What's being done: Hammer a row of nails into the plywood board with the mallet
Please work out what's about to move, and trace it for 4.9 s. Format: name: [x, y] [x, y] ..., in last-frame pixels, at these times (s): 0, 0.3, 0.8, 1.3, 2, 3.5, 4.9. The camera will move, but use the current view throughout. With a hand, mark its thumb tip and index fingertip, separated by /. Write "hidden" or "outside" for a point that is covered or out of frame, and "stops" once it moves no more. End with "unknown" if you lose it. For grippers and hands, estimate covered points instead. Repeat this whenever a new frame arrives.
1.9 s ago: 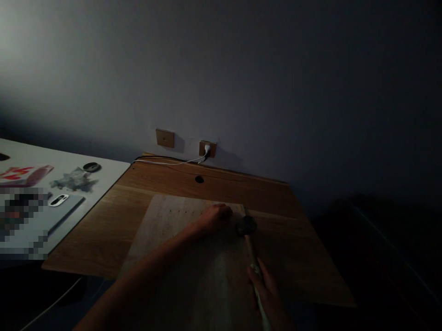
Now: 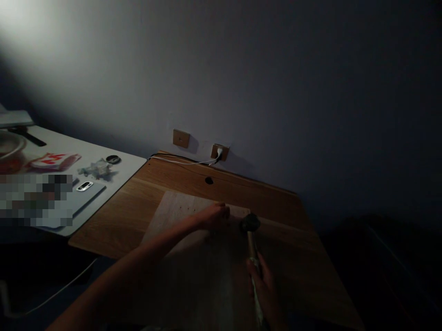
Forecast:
rubber mallet with pale handle: [253, 255] [253, 255] [252, 256] [252, 255] [251, 256] hidden [248, 264]
small metal nail: hidden [222, 224] [226, 218] [227, 212] [228, 214] [227, 212] hidden
left hand: [225, 227]/[227, 221] [215, 239]/[218, 233] [220, 225]/[222, 226] [221, 214]/[227, 215] [222, 216]/[227, 217] [221, 218]/[228, 209] [215, 216]/[219, 215]

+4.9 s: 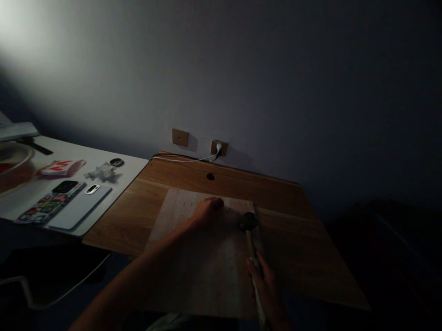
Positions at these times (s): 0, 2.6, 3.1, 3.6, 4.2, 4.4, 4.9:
rubber mallet with pale handle: [252, 253] [242, 252] [243, 253] [237, 241] [227, 232] [226, 231] [233, 238]
left hand: [217, 210]/[222, 208] [208, 205]/[210, 212] [210, 206]/[216, 207] [212, 207]/[216, 209] [211, 210]/[215, 201] [210, 209]/[215, 200] [207, 209]/[213, 199]
right hand: [249, 257]/[247, 249] [240, 259]/[241, 251] [239, 259]/[240, 249] [231, 245]/[232, 237] [221, 233]/[223, 227] [220, 233]/[221, 227] [228, 243]/[228, 237]

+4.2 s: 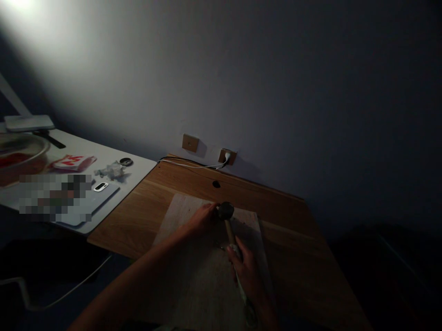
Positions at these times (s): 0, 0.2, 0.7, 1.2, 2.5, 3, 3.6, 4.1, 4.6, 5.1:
rubber mallet with pale handle: [233, 244] [232, 243] [238, 250] [243, 263] [243, 262] [242, 263] [235, 247] [224, 239] [242, 251] [247, 260]
left hand: [216, 218]/[221, 209] [215, 217]/[221, 209] [212, 217]/[220, 207] [221, 247]/[224, 248] [204, 214]/[209, 215] [203, 216]/[206, 220] [206, 214]/[212, 212] [206, 215]/[212, 205] [213, 227]/[217, 223] [223, 234]/[228, 235]
right hand: [227, 244]/[228, 237] [227, 244]/[226, 237] [234, 255]/[233, 249] [240, 267]/[241, 259] [240, 269]/[237, 259] [240, 271]/[240, 259] [231, 251]/[229, 243] [219, 241]/[220, 233] [238, 256]/[239, 248] [244, 266]/[244, 257]

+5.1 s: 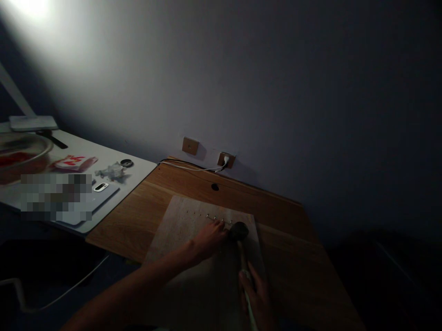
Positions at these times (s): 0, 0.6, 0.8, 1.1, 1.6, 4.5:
rubber mallet with pale handle: [244, 263] [243, 264] [241, 264] [222, 245] [213, 240] [237, 261]
left hand: [220, 236]/[225, 238] [197, 214]/[203, 215] [196, 216]/[203, 217] [196, 214]/[203, 210] [197, 216]/[203, 211] [191, 214]/[194, 214]
right hand: [241, 268]/[241, 260] [240, 268]/[239, 260] [237, 268]/[235, 261] [216, 246]/[216, 240] [206, 240]/[209, 233] [233, 268]/[235, 254]

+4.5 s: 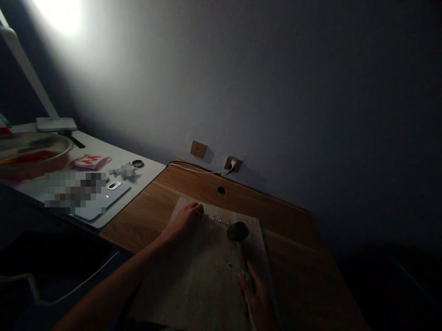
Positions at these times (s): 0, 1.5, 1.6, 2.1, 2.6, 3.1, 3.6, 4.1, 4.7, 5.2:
rubber mallet with pale handle: [244, 265] [237, 254] [241, 259] [248, 270] [246, 270] [245, 269] [226, 257] [204, 240] [218, 252] [238, 280]
small metal nail: hidden hidden hidden hidden [204, 221] [195, 211] [195, 211] [191, 210] [196, 213] [196, 213]
left hand: [198, 216]/[202, 216] [201, 221]/[206, 212] [208, 229]/[212, 222] [232, 272]/[232, 270] [200, 223]/[205, 225] [192, 213]/[196, 213] [190, 214]/[195, 213] [190, 214]/[195, 204] [188, 215]/[195, 205] [192, 214]/[196, 206]
right hand: [241, 272]/[241, 258] [231, 259]/[233, 249] [236, 265]/[237, 254] [245, 274]/[244, 261] [243, 275]/[242, 263] [241, 274]/[244, 260] [221, 259]/[223, 249] [198, 237]/[200, 229] [216, 253]/[216, 252] [234, 276]/[233, 264]

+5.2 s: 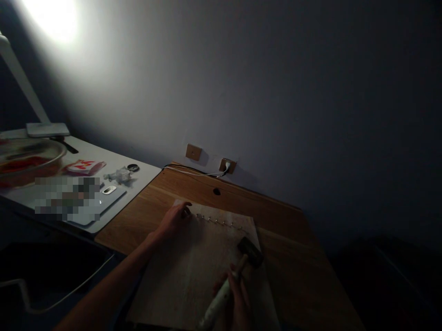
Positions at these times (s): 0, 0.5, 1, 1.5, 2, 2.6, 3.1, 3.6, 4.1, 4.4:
rubber mallet with pale handle: [233, 276] [219, 278] stops
plywood board: [207, 265] [207, 265] [214, 263] [284, 279] [300, 287] [233, 264] [204, 268] stops
left hand: [188, 216]/[192, 207] [166, 240]/[171, 234] [173, 250]/[177, 245] [246, 287]/[251, 273] [265, 299]/[267, 286] [192, 256]/[200, 254] [162, 242]/[170, 236] [184, 216]/[190, 219] [192, 204]/[192, 204] [190, 204]/[189, 206]
right hand: [230, 273]/[229, 263] [237, 293]/[233, 279] [269, 297]/[266, 285] [340, 322]/[333, 309] outside [300, 320]/[297, 308] [270, 280]/[262, 272] [236, 227]/[238, 232] [252, 214]/[248, 221] [238, 213]/[236, 220]

